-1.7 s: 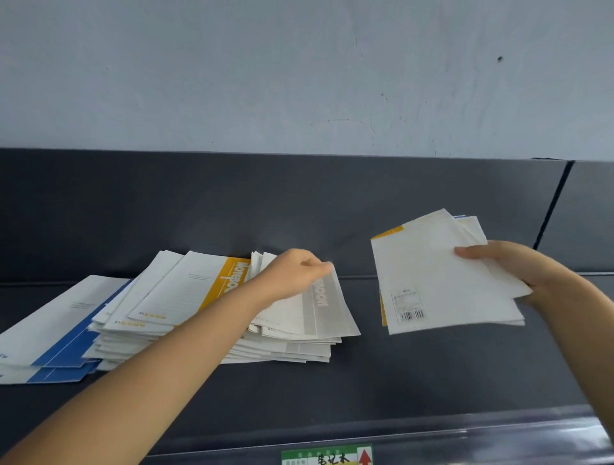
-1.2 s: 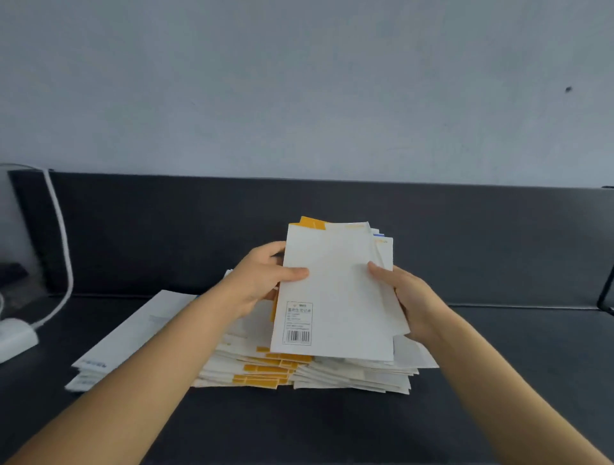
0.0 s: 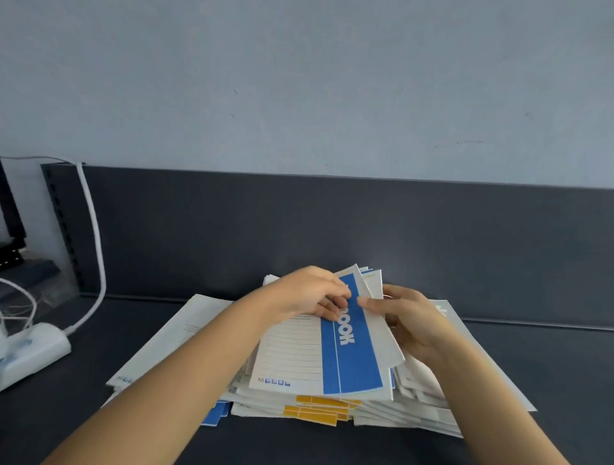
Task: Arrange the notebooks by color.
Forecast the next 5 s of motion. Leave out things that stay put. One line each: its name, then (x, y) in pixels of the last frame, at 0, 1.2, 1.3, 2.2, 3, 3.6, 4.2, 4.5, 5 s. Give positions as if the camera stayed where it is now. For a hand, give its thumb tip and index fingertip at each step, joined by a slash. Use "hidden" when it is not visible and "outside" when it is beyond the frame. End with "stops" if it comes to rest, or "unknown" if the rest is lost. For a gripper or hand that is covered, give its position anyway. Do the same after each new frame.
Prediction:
blue and white notebook: (324, 336) (189, 335) (189, 340) (203, 344) stops
yellow and white notebook: hidden (323, 322) (321, 321) (318, 300) (336, 294) (290, 328) (299, 311) (268, 295) (328, 374)
yellow and white notebook: hidden hidden hidden hidden (399, 342) (400, 341) (392, 347) (413, 338) (417, 318)
left hand: (346, 292)/(348, 300) (157, 317)/(166, 310) (179, 317)/(172, 315) (289, 288)/(292, 257) (296, 323)/(315, 284) (258, 317)/(249, 263) (245, 321)/(250, 293) (242, 256)/(256, 235) (277, 261)/(273, 256)
right hand: (357, 305)/(354, 295) (353, 296)/(349, 277) (349, 291)/(345, 272) (370, 262)/(361, 258) (387, 283)/(381, 284) (416, 302)/(390, 289) (409, 317)/(396, 305) (440, 310)/(410, 279) (441, 299)/(409, 265)

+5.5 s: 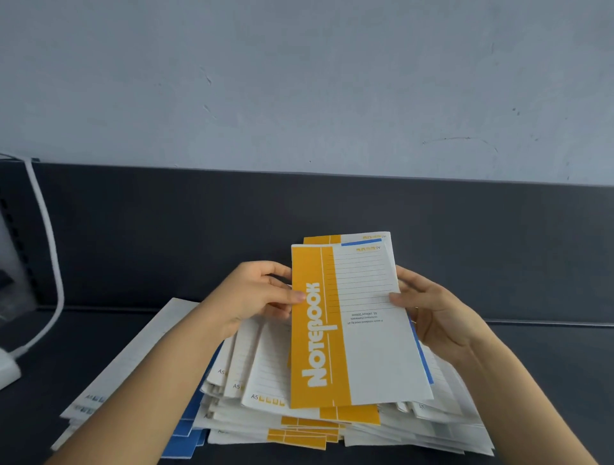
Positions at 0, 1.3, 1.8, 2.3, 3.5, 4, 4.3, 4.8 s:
yellow and white notebook: (355, 324) (291, 351) (283, 325) (279, 314) (279, 380) stops
blue and white notebook: hidden (412, 321) (422, 318) (430, 316) (354, 310) (292, 314) (197, 299) (162, 360)
yellow and white notebook: hidden hidden hidden hidden (380, 281) (371, 301) (312, 314) (290, 308)
left hand: (305, 299)/(302, 283) (221, 351)/(209, 352) (224, 341)/(233, 271) (236, 253)/(240, 241) (305, 289)/(302, 282) (267, 293)/(276, 263) (175, 282)/(187, 247) (153, 349)/(160, 302)
right hand: (388, 301)/(373, 272) (420, 291)/(398, 284) unknown

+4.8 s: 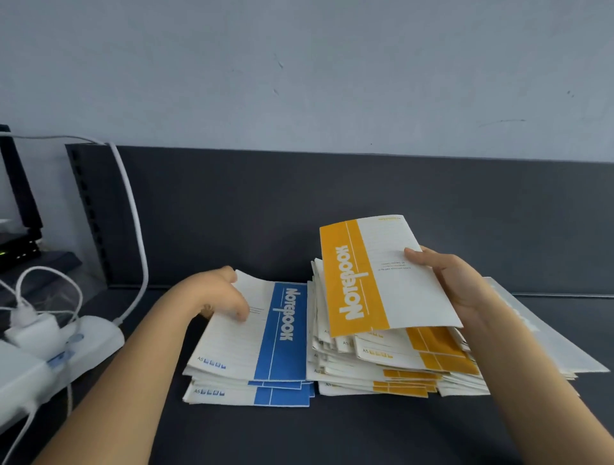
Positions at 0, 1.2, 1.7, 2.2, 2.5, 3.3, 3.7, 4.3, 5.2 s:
stack of gray notebooks: (508, 345) (508, 345) (508, 345) (508, 345) (508, 345) (508, 345) (534, 331) (538, 327) outside
blue and white notebook: (254, 328) (278, 330) stops
yellow and white notebook: (384, 275) (399, 275) (415, 274) (390, 302) (391, 308) stops
left hand: (242, 319)/(234, 278) (338, 235)/(341, 241) (349, 258)/(346, 247) (338, 267)/(337, 260) (347, 285)/(336, 252) (453, 304)/(436, 272) (459, 321)/(438, 284) (437, 323)/(425, 290) (577, 297)/(505, 247)
right hand: (399, 255)/(390, 252) (442, 251)/(427, 251) (454, 267)/(433, 261) (433, 282)/(422, 275) (438, 274)/(425, 269) (512, 313)/(513, 318) (509, 315)/(497, 318) (511, 307)/(489, 307) outside/(606, 260)

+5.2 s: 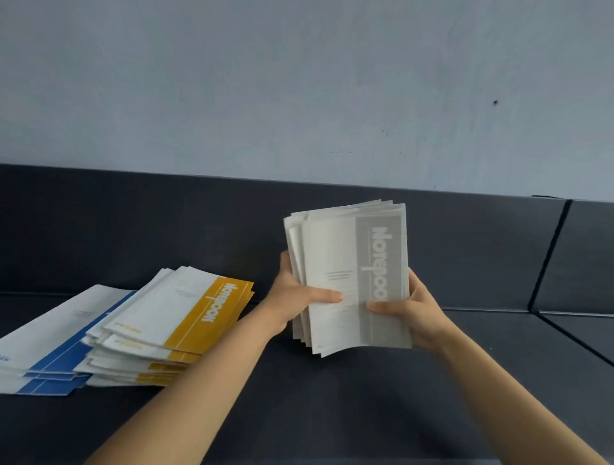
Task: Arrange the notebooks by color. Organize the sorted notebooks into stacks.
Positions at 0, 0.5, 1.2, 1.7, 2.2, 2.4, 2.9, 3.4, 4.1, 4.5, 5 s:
stack of gray notebooks: (351, 278) (355, 282) (357, 288) (356, 290) (353, 289) (353, 287) (370, 285) (469, 328) (469, 335) stops
left hand: (342, 301)/(309, 258) (334, 285)/(312, 242) (317, 295)/(311, 249) (327, 303)/(321, 253) (338, 315)/(322, 269) (336, 312)/(320, 273) (355, 304)/(336, 277) (444, 324)/(430, 323) (426, 285)/(379, 288) (264, 301)/(238, 285) (75, 317)/(62, 306)
right hand: (368, 309)/(372, 269) (365, 300)/(371, 261) (384, 285)/(379, 253) (371, 295)/(369, 253) (360, 312)/(357, 276) (364, 310)/(363, 283) (381, 302)/(380, 281) (468, 328)/(464, 325) (443, 300)/(446, 270) (269, 327)/(277, 296) (121, 303)/(148, 286)

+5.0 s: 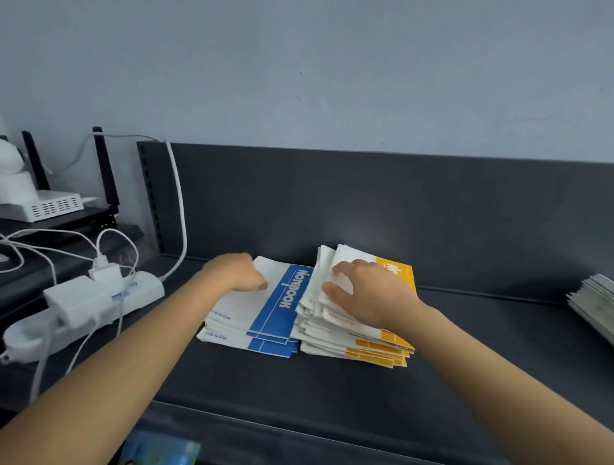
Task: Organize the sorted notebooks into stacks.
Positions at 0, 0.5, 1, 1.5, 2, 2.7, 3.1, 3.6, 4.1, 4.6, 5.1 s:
stack of blue notebooks: (259, 307) (257, 269) (503, 221) (605, 335) (595, 332) (527, 331) (525, 318) (585, 287) (547, 317) (518, 347) (533, 316)
yellow and white notebook: (369, 288) (373, 296) (430, 328) (430, 328) (437, 341) (364, 291) (358, 282) stops
left hand: (265, 286)/(248, 274) (251, 252)/(254, 256) (440, 206)/(445, 209) (496, 328)/(488, 329) (516, 402)/(484, 314) (392, 338)/(408, 283) (452, 310)/(422, 307) (536, 249)/(512, 242) (487, 293)/(470, 283) (469, 317)/(448, 303) (486, 303)/(476, 296)
right hand: (323, 279)/(331, 263) (331, 266)/(342, 254) (513, 214)/(487, 221) (586, 321)/(577, 311) (579, 308)/(574, 300) (528, 317)/(530, 309) (526, 310)/(522, 287) (570, 273)/(574, 258) (527, 300)/(536, 300) (522, 332)/(528, 326) (535, 296)/(526, 284)

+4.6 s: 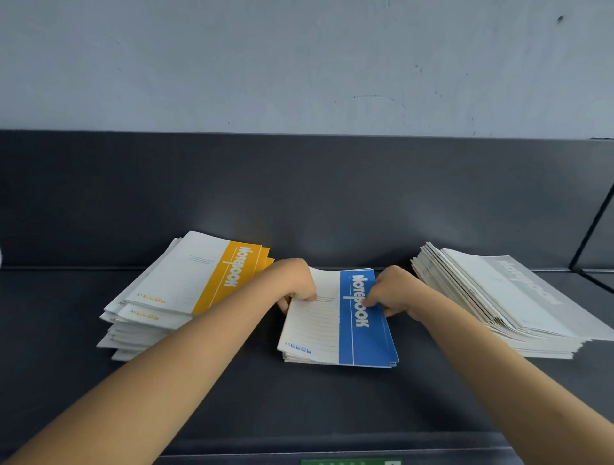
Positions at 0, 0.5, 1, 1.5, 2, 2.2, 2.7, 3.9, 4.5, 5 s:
stack of gray notebooks: (508, 299) (508, 299) (508, 299) (508, 299) (508, 299) (508, 299) (520, 301) (538, 266) (487, 295) (492, 307)
stack of blue notebooks: (338, 318) (341, 288) (348, 254) (344, 281) (340, 309) stops
left hand: (313, 295)/(301, 283) (321, 280)/(318, 274) (343, 241)/(323, 212) (318, 269)/(306, 261) (327, 280)/(311, 254) (391, 261)/(367, 244) (511, 297)/(467, 271) (517, 256)/(466, 218) (455, 263)/(437, 272) (464, 281)/(426, 265)
right hand: (360, 301)/(368, 294) (363, 267)/(359, 257) (365, 247)/(368, 225) (350, 271)/(360, 259) (358, 278)/(375, 259) (429, 245)/(444, 235) (529, 287)/(565, 305) (515, 263)/(512, 230) (474, 277)/(478, 284) (480, 292)/(500, 297)

